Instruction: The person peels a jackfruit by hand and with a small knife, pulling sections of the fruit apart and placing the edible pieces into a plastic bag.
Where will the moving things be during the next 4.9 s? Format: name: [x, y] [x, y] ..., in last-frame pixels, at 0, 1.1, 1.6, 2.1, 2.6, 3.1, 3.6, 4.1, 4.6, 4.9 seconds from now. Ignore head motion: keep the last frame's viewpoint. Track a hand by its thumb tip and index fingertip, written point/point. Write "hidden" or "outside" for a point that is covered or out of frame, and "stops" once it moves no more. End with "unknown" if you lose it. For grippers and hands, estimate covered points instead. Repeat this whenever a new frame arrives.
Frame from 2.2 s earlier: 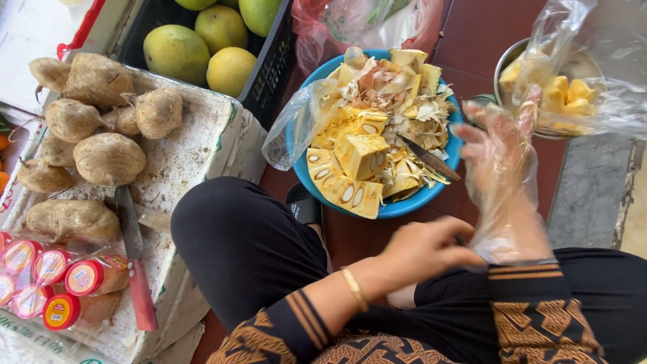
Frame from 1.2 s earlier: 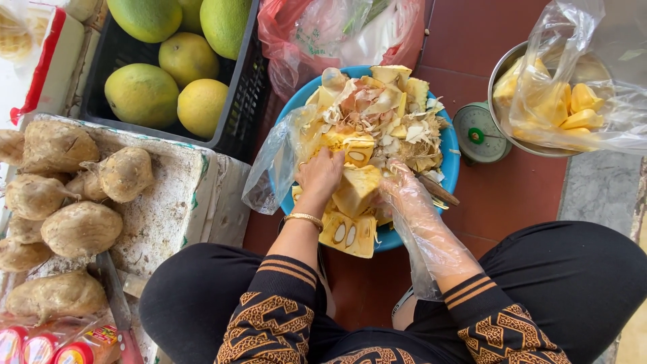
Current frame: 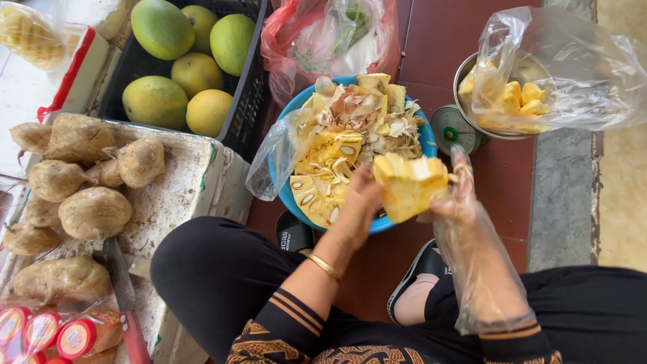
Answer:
yellow jackfruit chunk: [409, 186] [403, 196] [399, 198] [397, 208] [397, 202] [402, 211] [400, 218] [403, 222] [397, 221] [385, 195]
small yellow jackfruit pod: hidden hidden hidden hidden hidden hidden [415, 196] [424, 185] [410, 186] [389, 165]
left hand: [385, 180]/[363, 157] [400, 219]/[386, 174] [403, 212]/[387, 171] [406, 226]/[391, 174] [407, 229]/[395, 169] [409, 240]/[391, 155] [404, 237]/[392, 156] [403, 245]/[400, 167] [405, 195]/[404, 184] [387, 175]/[383, 164]
right hand: [438, 161]/[437, 160] [408, 220]/[425, 160] [414, 220]/[422, 156] [415, 178]/[423, 164] [405, 202]/[412, 194] [399, 232]/[396, 191] [413, 210]/[404, 183] [410, 184]/[407, 167] [412, 171]/[409, 143] [379, 148]/[378, 115]

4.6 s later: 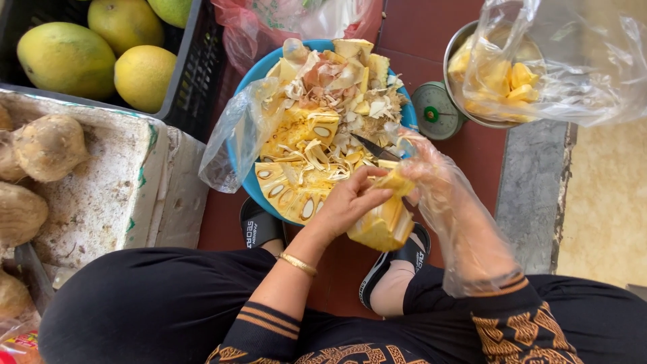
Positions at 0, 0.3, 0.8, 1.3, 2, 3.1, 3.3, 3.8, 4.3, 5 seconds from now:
yellow jackfruit chunk: [381, 222] [372, 196] stops
small yellow jackfruit pod: [396, 182] [373, 156] [370, 159] [372, 165] [383, 163] [560, 63] [551, 59] hidden hidden hidden
clear plastic bag of jackfruit pieces: [534, 73] [534, 73] [534, 73] [534, 73] [534, 73] [534, 73] [534, 73] [534, 73] [534, 73] [473, 93]
left hand: [391, 194]/[388, 178] [368, 165]/[364, 152] [373, 166]/[368, 165] [362, 170]/[361, 171] [371, 178]/[362, 162] [363, 170]/[359, 163] [361, 159]/[352, 149] [330, 130]/[328, 123] [346, 126]/[357, 125] [319, 84]/[302, 84]
right hand: [401, 167]/[397, 131] [366, 141]/[364, 98] [367, 151]/[369, 116] [366, 151]/[367, 117] [390, 143]/[377, 125] [542, 73]/[570, 59] [544, 56]/[557, 35] [633, 26]/[614, 21] [372, 174]/[366, 152] [531, 128]/[519, 131]

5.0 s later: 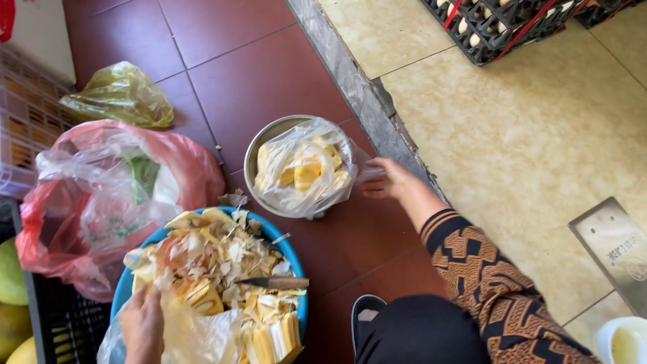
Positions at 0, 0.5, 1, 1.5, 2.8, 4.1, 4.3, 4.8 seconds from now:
yellow jackfruit chunk: [273, 339] [273, 339] [273, 339] [273, 339] [264, 327] outside outside outside
clear plastic bag of jackfruit pieces: [308, 167] [322, 155] [325, 136] [287, 162] [310, 140] stops
left hand: [158, 282]/[153, 283] [175, 271]/[126, 263] [269, 158]/[275, 156] [150, 266]/[147, 281] outside outside/[198, 348] outside/[200, 344] outside/[208, 342]
right hand: [371, 162]/[371, 163] [395, 94]/[399, 94] [341, 78]/[350, 75] [254, 262]/[233, 255] [277, 350]/[245, 279] [214, 348]/[190, 337] [217, 355]/[196, 342] [227, 345]/[220, 332]

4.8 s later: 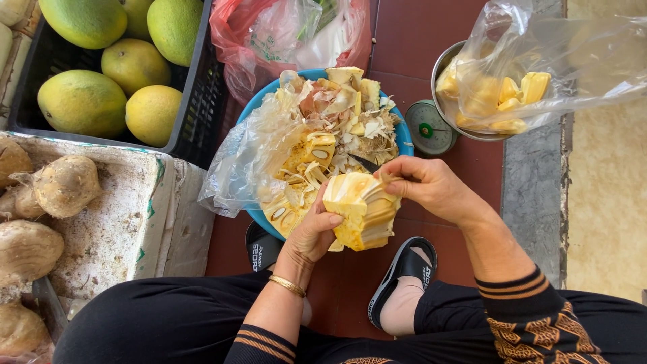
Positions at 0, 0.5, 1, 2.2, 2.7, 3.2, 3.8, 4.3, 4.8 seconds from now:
yellow jackfruit chunk: [362, 208] [367, 199] [354, 195] [355, 190] [356, 190] [358, 192] [358, 187] [351, 185] [350, 183]
left hand: [341, 220]/[341, 179] [373, 226]/[352, 173] [379, 221]/[346, 173] [372, 213]/[342, 168] [372, 214]/[341, 168] [373, 216]/[341, 170] [376, 217]/[344, 170] [371, 210]/[335, 166] [367, 207]/[334, 163]
right hand: [384, 185]/[380, 173] [385, 197]/[381, 193] [377, 199]/[377, 201] [379, 200]/[377, 203] [378, 198]/[376, 202] [380, 187]/[384, 192] [376, 180]/[379, 180] [373, 194]/[376, 196] [369, 180]/[378, 186]

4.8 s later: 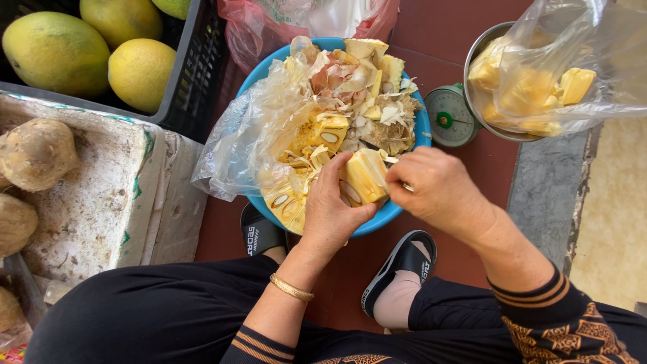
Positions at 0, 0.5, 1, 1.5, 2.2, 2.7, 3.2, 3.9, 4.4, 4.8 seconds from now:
yellow jackfruit chunk: [365, 177] [378, 188] [371, 177] [367, 176] [379, 184] [395, 211] [381, 194] [372, 200] [375, 209] [376, 205]
left hand: [380, 203]/[348, 152] [383, 225]/[357, 157] [385, 209]/[352, 153] [382, 203]/[348, 156] [382, 212]/[365, 161] [387, 244]/[379, 173] [366, 224]/[355, 157] [343, 187]/[355, 158] [356, 195]/[368, 169] [353, 192]/[366, 166]
right hand: [387, 175]/[397, 183] [415, 128]/[418, 127] [394, 196]/[394, 195] [392, 190]/[398, 198] [404, 186]/[420, 196] [417, 146]/[428, 149] [399, 174]/[394, 169] [409, 179]/[403, 168] [400, 182]/[396, 186] [413, 178]/[408, 168]

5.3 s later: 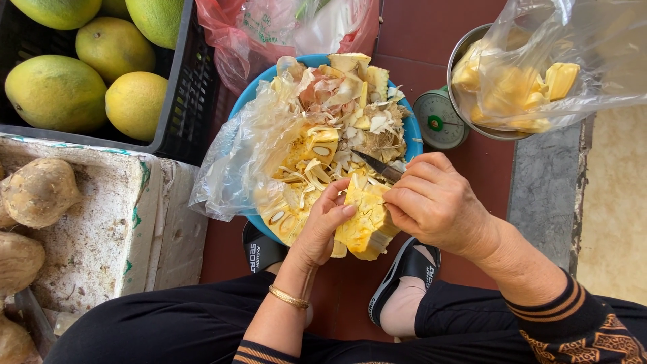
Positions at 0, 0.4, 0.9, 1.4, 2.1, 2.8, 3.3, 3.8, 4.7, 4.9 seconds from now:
left hand: [350, 207]/[355, 182] [354, 207]/[356, 181] [371, 214]/[345, 173] [367, 214]/[345, 173] [375, 220]/[342, 174] [371, 211]/[342, 173] [374, 215]/[337, 174] [375, 214]/[339, 174] [380, 228]/[337, 174] [372, 234]/[340, 175]
right hand: [383, 196]/[390, 203] [390, 200]/[392, 202] [396, 196]/[400, 202] [401, 197]/[393, 197] [380, 210]/[382, 215] [401, 203]/[400, 182] [384, 206]/[387, 207] [402, 193]/[399, 195] [405, 185]/[406, 191] [415, 172]/[415, 175]

